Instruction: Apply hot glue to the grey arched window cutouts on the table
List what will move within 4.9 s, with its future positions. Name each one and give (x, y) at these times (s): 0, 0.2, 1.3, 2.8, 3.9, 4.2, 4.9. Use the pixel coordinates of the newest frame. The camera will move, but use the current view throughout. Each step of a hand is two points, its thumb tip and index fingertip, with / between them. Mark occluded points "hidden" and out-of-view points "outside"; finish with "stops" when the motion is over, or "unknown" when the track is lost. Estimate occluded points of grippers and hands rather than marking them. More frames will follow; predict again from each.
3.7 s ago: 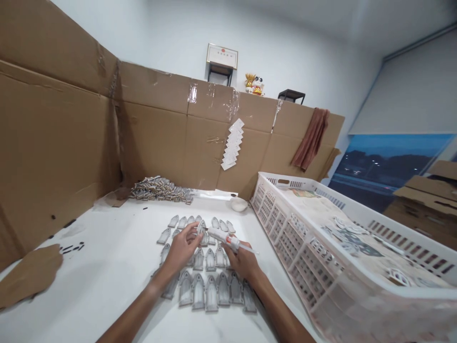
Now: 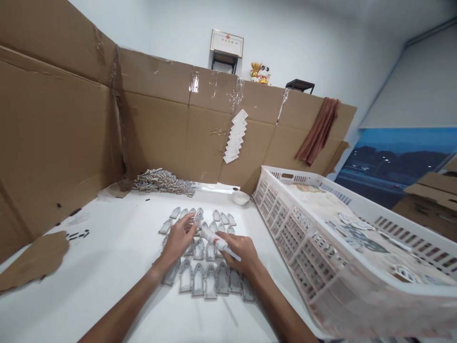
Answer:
white hot glue gun: (216, 239) (224, 231) (244, 219) (231, 232) (225, 234) stops
grey arched window cutout: (198, 219) (193, 218) (209, 214) stops
grey arched window cutout: hidden hidden (202, 209) (206, 227) (199, 219) (195, 219) (200, 220)
left hand: (198, 222)/(197, 214) (195, 220)/(193, 212) (204, 212)/(199, 212) (210, 227)/(203, 223) (201, 222)/(196, 218) (197, 219)/(193, 217) (201, 222)/(197, 219)
right hand: (223, 249)/(217, 236) (230, 241)/(225, 228) (240, 220)/(239, 224) (227, 234)/(229, 242) (223, 238)/(225, 243) (224, 239)/(226, 245) (221, 242)/(224, 247)

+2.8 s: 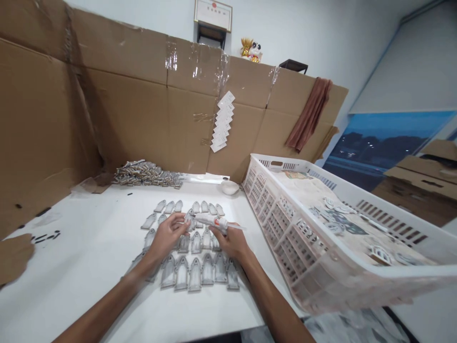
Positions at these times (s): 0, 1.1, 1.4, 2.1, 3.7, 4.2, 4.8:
white hot glue gun: (216, 224) (209, 226) (210, 227) (206, 227) (213, 223) (225, 213) (221, 211)
grey arched window cutout: (188, 221) (181, 214) (176, 214) (181, 215) (176, 211) (186, 204) (187, 206)
left hand: (192, 221)/(186, 217) (182, 216)/(179, 212) (179, 214)/(176, 212) (183, 216)/(179, 214) (177, 213)/(172, 210) (188, 202)/(182, 197) (180, 204)/(175, 203)
right hand: (211, 227)/(214, 234) (207, 231)/(210, 235) (207, 232)/(211, 237) (205, 235)/(209, 239) (211, 229)/(214, 233) (222, 216)/(223, 222) (219, 216)/(219, 219)

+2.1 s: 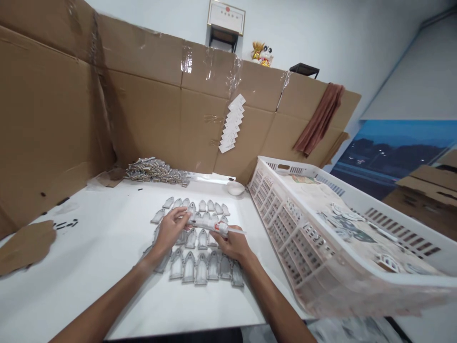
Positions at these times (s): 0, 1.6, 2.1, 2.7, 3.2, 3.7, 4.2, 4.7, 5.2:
white hot glue gun: (214, 226) (221, 222) (232, 213) (229, 210) (237, 197) (229, 204) (216, 220) stops
grey arched window cutout: (191, 212) (186, 207) (195, 202) stops
grey arched window cutout: (186, 203) hidden hidden (185, 201) (178, 198) (183, 205) (187, 211) (190, 213) (191, 212)
left hand: (192, 213)/(188, 211) (187, 209)/(181, 207) (196, 200)/(191, 195) (188, 202)/(183, 201) (183, 198)/(178, 197) (188, 209)/(181, 204) (192, 215)/(186, 208) (193, 218)/(190, 211) (192, 217)/(188, 211)
right hand: (212, 233)/(216, 237) (219, 228)/(221, 232) (229, 216)/(229, 221) (227, 215)/(226, 218) (240, 204)/(237, 199) (224, 206)/(223, 214) (210, 224)/(211, 229) stops

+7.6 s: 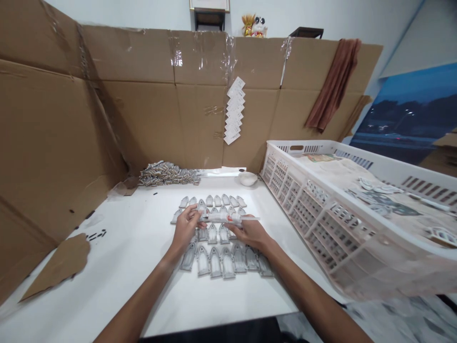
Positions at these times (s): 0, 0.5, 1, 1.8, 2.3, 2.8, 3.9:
white hot glue gun: (226, 218) (227, 220) (231, 210) (239, 200) (238, 200) (233, 204) (233, 213)
grey arched window cutout: (201, 209) (202, 209) (189, 203) (201, 199) stops
grey arched window cutout: (193, 201) (193, 201) hidden hidden (190, 196) (189, 201) (205, 208)
left hand: (204, 210)/(199, 206) (204, 210)/(199, 206) (188, 202)/(186, 199) (195, 198)/(193, 198) (193, 197)/(191, 194) (199, 202)/(192, 198) (208, 214)/(204, 204)
right hand: (225, 224)/(235, 233) (225, 226)/(227, 227) (236, 216)/(233, 211) (238, 204)/(238, 201) (238, 204)/(238, 201) (231, 209)/(232, 212) (227, 217)/(232, 226)

